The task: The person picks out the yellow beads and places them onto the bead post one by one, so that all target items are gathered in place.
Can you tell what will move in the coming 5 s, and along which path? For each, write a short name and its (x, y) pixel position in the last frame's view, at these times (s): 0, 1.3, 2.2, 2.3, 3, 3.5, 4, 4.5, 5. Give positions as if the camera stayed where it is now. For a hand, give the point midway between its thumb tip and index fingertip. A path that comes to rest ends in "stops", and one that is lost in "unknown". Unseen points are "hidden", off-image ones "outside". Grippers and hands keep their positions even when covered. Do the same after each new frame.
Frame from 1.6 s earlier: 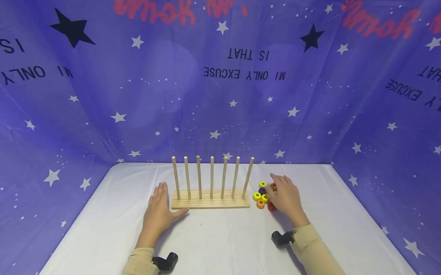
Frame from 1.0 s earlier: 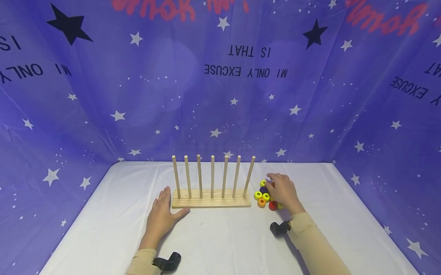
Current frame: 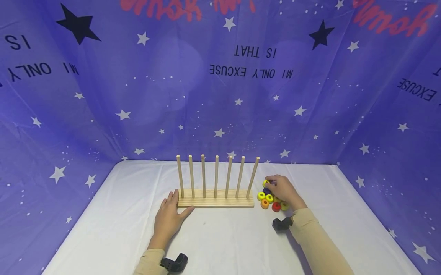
yellow ring bead: (266, 183) (269, 180) (271, 149) (268, 145) (229, 141) (193, 148) (178, 151) (178, 155) (178, 156)
right hand: (264, 183) (266, 180) (267, 148) (264, 145) (224, 140) (187, 148) (172, 153) (171, 156) (172, 158)

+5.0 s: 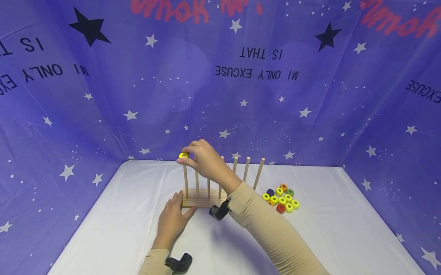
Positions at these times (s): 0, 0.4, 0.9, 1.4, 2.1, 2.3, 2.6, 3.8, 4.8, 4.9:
yellow ring bead: (183, 157) (184, 157) (184, 157) (187, 196) stops
right hand: (177, 158) (177, 160) (178, 159) (178, 160) (189, 151) (202, 145) (233, 138) (275, 181) (263, 195) (262, 196)

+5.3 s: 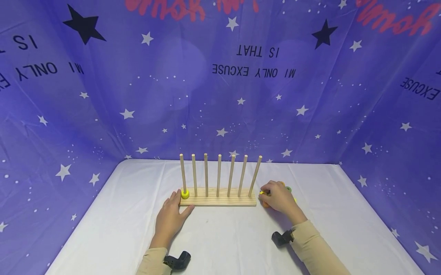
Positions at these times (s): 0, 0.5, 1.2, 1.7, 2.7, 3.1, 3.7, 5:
yellow ring bead: (263, 193) (262, 192) (261, 193) (261, 192) (275, 164) (277, 153) (269, 142) (209, 139)
right hand: (259, 194) (260, 192) (258, 194) (258, 193) (272, 166) (274, 156) (266, 145) (206, 143)

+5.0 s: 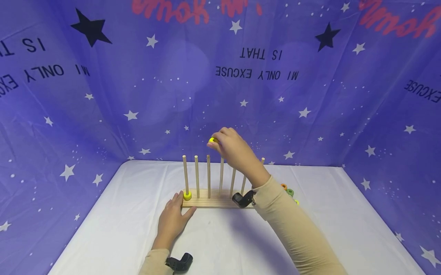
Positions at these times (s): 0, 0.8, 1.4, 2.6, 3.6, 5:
yellow ring bead: (212, 141) (182, 152) (182, 156) (183, 158) (188, 192) (188, 192)
right hand: (209, 145) (178, 155) (178, 159) (181, 162) (202, 148) (274, 149)

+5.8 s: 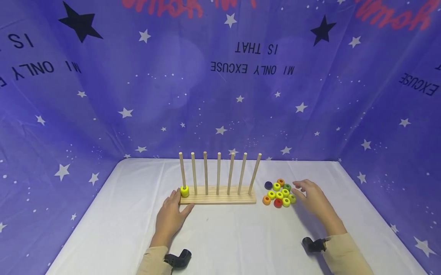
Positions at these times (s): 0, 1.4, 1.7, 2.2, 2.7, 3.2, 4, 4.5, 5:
yellow ring bead: (292, 198) (292, 198) (292, 198) (292, 191) (289, 175) (282, 157) (259, 141) (240, 139) (219, 142)
right hand: (293, 187) (292, 198) (292, 199) (291, 191) (289, 175) (280, 158) (257, 142) (237, 140) (216, 143)

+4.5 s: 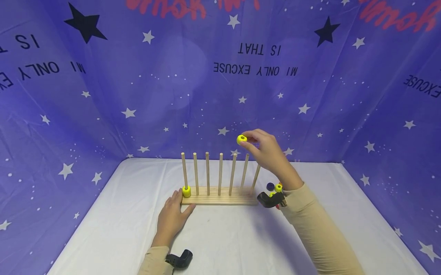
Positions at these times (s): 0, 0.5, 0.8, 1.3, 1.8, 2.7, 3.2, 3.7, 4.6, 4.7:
yellow ring bead: (242, 140) (221, 142) (205, 145) (186, 148) (183, 149) (183, 155) (186, 186) stops
right hand: (239, 141) (219, 143) (202, 146) (183, 149) (180, 150) (180, 154) (182, 152) (199, 143) (268, 145) (273, 148)

